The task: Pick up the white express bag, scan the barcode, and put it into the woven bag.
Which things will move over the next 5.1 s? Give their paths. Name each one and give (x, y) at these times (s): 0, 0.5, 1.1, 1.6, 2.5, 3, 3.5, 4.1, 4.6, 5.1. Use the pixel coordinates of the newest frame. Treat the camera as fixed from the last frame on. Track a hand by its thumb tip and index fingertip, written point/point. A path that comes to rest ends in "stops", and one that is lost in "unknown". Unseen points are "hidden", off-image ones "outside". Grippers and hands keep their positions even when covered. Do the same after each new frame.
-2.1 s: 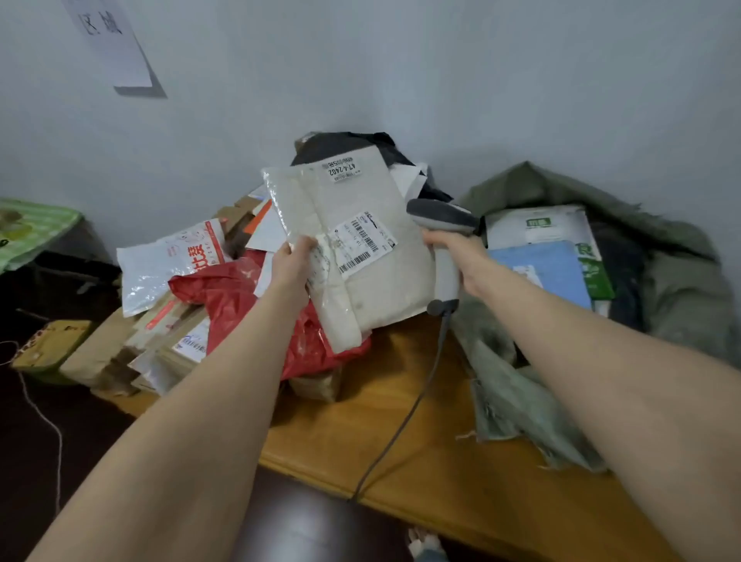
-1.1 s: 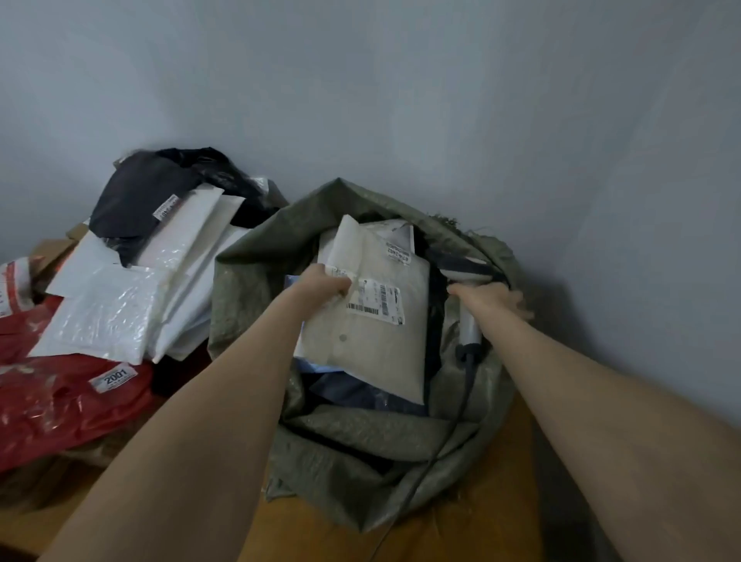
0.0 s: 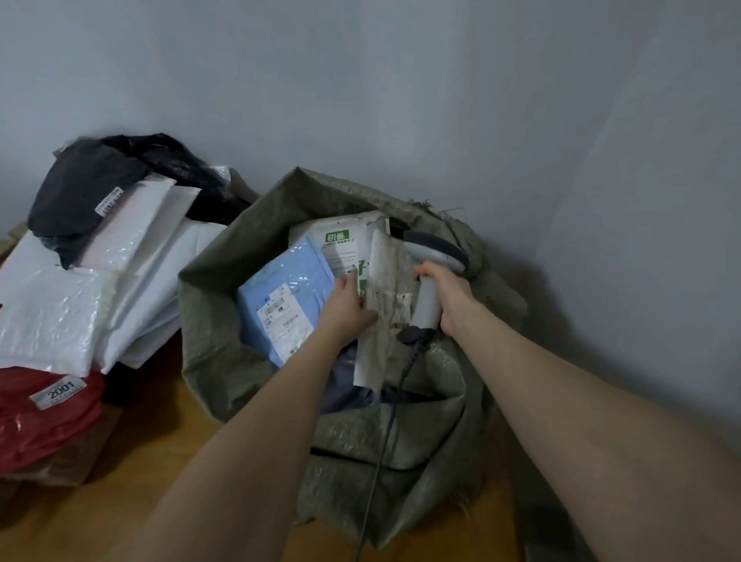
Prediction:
grey barcode scanner: (430, 282) (401, 291) (269, 295) (39, 393) (89, 297) (65, 309) outside outside outside outside
large off-white express bag: (391, 311) (374, 319) (373, 287) stops
white express bag with teal label: (56, 319) (56, 319) (56, 319) (56, 319) (54, 325) (46, 330) outside outside outside outside
left hand: (377, 315)/(353, 269) (355, 338)/(348, 294) (196, 337)/(203, 325) outside outside/(20, 300) outside/(29, 301) outside outside outside outside
right hand: (409, 275)/(417, 281) (381, 279)/(404, 287) (250, 302)/(264, 305) outside/(15, 396) (51, 292)/(97, 291) (30, 304)/(66, 300) outside outside outside outside

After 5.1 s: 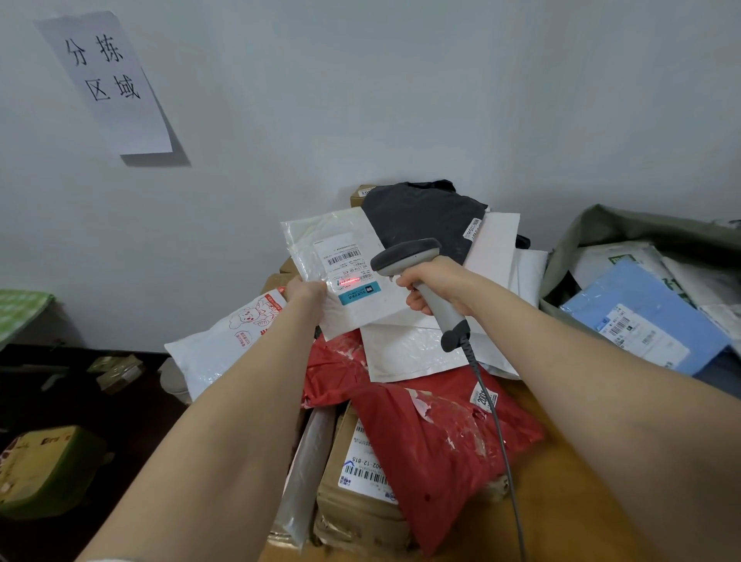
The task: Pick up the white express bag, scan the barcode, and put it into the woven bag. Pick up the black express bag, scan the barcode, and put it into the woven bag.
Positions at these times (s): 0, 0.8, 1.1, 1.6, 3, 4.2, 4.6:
grey barcode scanner: (425, 284) (451, 276) (477, 274) (556, 282) outside (587, 328) (523, 259)
white express bag with teal label: (343, 270) (363, 271) (388, 267) (464, 287) (690, 277) stops
left hand: (322, 289)/(317, 278) (337, 290)/(334, 278) (367, 291)/(362, 282) (448, 312)/(442, 297) (705, 294)/(689, 280) (488, 370)/(498, 359) (468, 277)/(433, 263)
right hand: (400, 283)/(403, 288) (425, 267)/(428, 271) (452, 269)/(458, 270) (537, 283)/(528, 280) outside/(734, 291) (563, 320)/(570, 331) (508, 248)/(506, 256)

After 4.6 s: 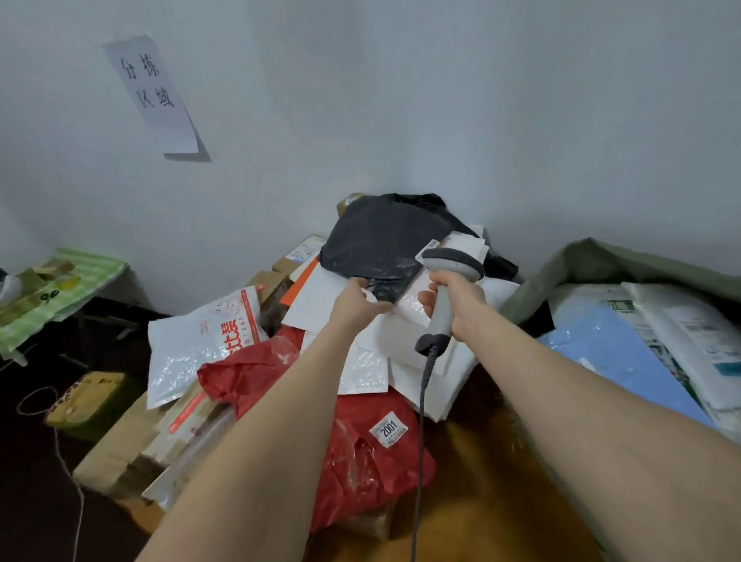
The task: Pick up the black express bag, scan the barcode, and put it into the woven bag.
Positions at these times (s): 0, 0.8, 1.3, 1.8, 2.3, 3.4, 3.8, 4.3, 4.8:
grey barcode scanner: (445, 292) (431, 282) (407, 271) (386, 279) (410, 292) (397, 290) (376, 303) (358, 314) (352, 312)
black express bag: (380, 243) (375, 182) (346, 253) (336, 298) (356, 286) (344, 308) (334, 303) (328, 303) (326, 302)
left hand: (392, 302)/(367, 282) (327, 195)/(331, 199) (280, 227)/(288, 231) (285, 246)/(290, 257) (305, 276)/(312, 292) (301, 301)/(292, 305) (279, 291)/(272, 291) (273, 293)/(263, 296) (270, 293)/(259, 296)
right hand: (427, 278)/(428, 286) (411, 267)/(415, 274) (378, 251)/(393, 259) (354, 258)/(372, 266) (388, 289)/(406, 289) (379, 284)/(383, 281) (361, 306)/(359, 308) (341, 317)/(343, 319) (337, 317)/(339, 318)

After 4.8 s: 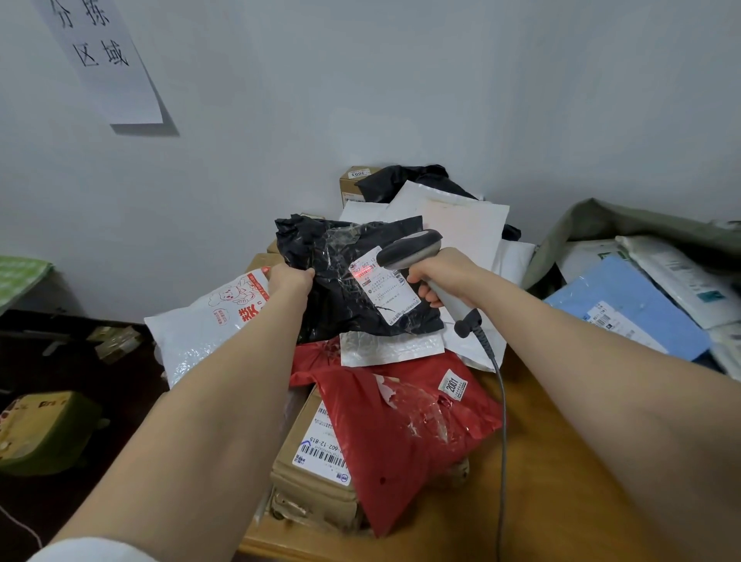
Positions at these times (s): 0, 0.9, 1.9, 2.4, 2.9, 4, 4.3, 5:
grey barcode scanner: (428, 273) (423, 268) (416, 266) (412, 267) (461, 254) (724, 307) outside (709, 279)
black express bag: (354, 276) (355, 276) (349, 275) (347, 276) (349, 248) (627, 290) (673, 281) (664, 271)
left hand: (313, 268)/(296, 273) (308, 267)/(293, 269) (302, 268)/(289, 269) (299, 266)/(286, 265) (302, 255)/(301, 256) (657, 302)/(622, 296) (691, 287)/(655, 291) (606, 312)/(604, 305)
right hand: (412, 280)/(415, 281) (408, 276)/(409, 276) (403, 275)/(403, 272) (397, 274)/(397, 275) (441, 254)/(442, 255) (700, 290)/(680, 299) (738, 267)/(727, 277) (697, 262)/(708, 276)

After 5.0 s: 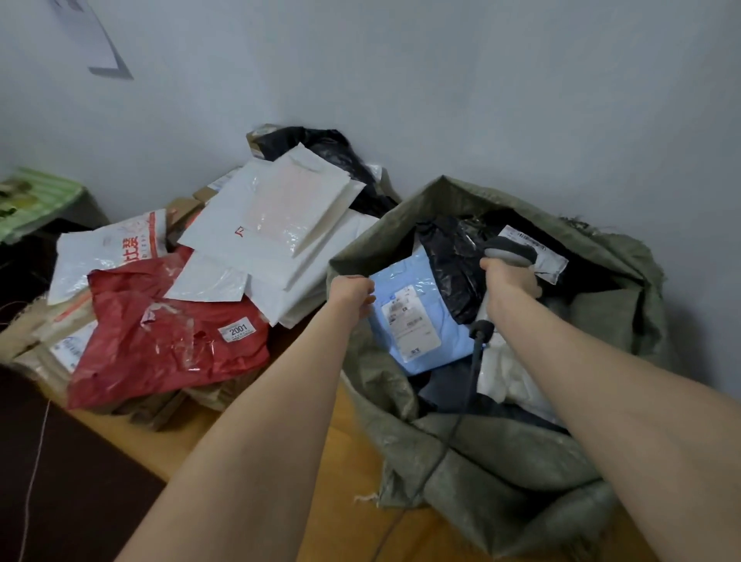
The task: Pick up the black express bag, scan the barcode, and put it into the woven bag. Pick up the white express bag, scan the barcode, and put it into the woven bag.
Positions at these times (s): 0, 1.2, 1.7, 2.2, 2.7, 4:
grey barcode scanner: (498, 278) (299, 222) (298, 217) (223, 187) (221, 199) (185, 201)
small pinkish-white express bag: (292, 203) (292, 203) (266, 190) (208, 159) (193, 187) (179, 206)
left hand: (370, 290)/(373, 284) (234, 220)/(223, 215) (239, 189)/(237, 191) (179, 181)/(199, 172) (167, 187)/(175, 177) (161, 218)/(170, 214)
right hand: (478, 258)/(510, 277) (283, 204)/(299, 216) (284, 202)/(295, 211) (198, 152)/(226, 172) (201, 188)/(216, 192) (174, 196)/(175, 198)

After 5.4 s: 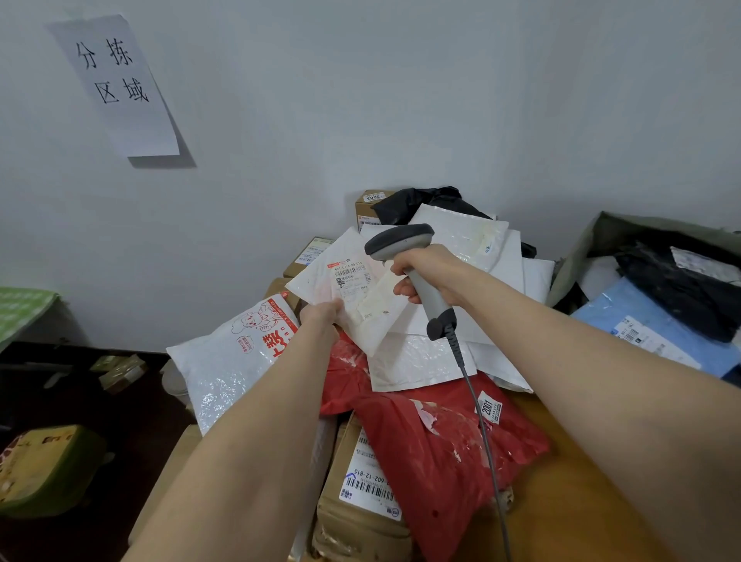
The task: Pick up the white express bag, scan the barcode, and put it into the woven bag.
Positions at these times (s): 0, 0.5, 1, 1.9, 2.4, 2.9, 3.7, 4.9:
grey barcode scanner: (417, 271) (417, 271) (414, 271) (461, 272) (583, 289) (740, 346) outside (723, 302)
small pinkish-white express bag: (351, 287) (350, 288) (349, 288) (371, 273) (475, 293) (624, 341) outside (720, 352)
left hand: (343, 304)/(330, 304) (342, 305)/(332, 306) (339, 305)/(330, 306) (361, 292)/(347, 290) (465, 315)/(444, 310) (619, 363)/(592, 352) (729, 331)/(671, 353) (638, 377)/(595, 379)
right hand: (398, 272)/(399, 274) (395, 274)/(397, 275) (395, 273)/(395, 274) (439, 273)/(439, 275) (560, 289)/(567, 291) (724, 340)/(703, 342) outside (728, 305)/(717, 306)

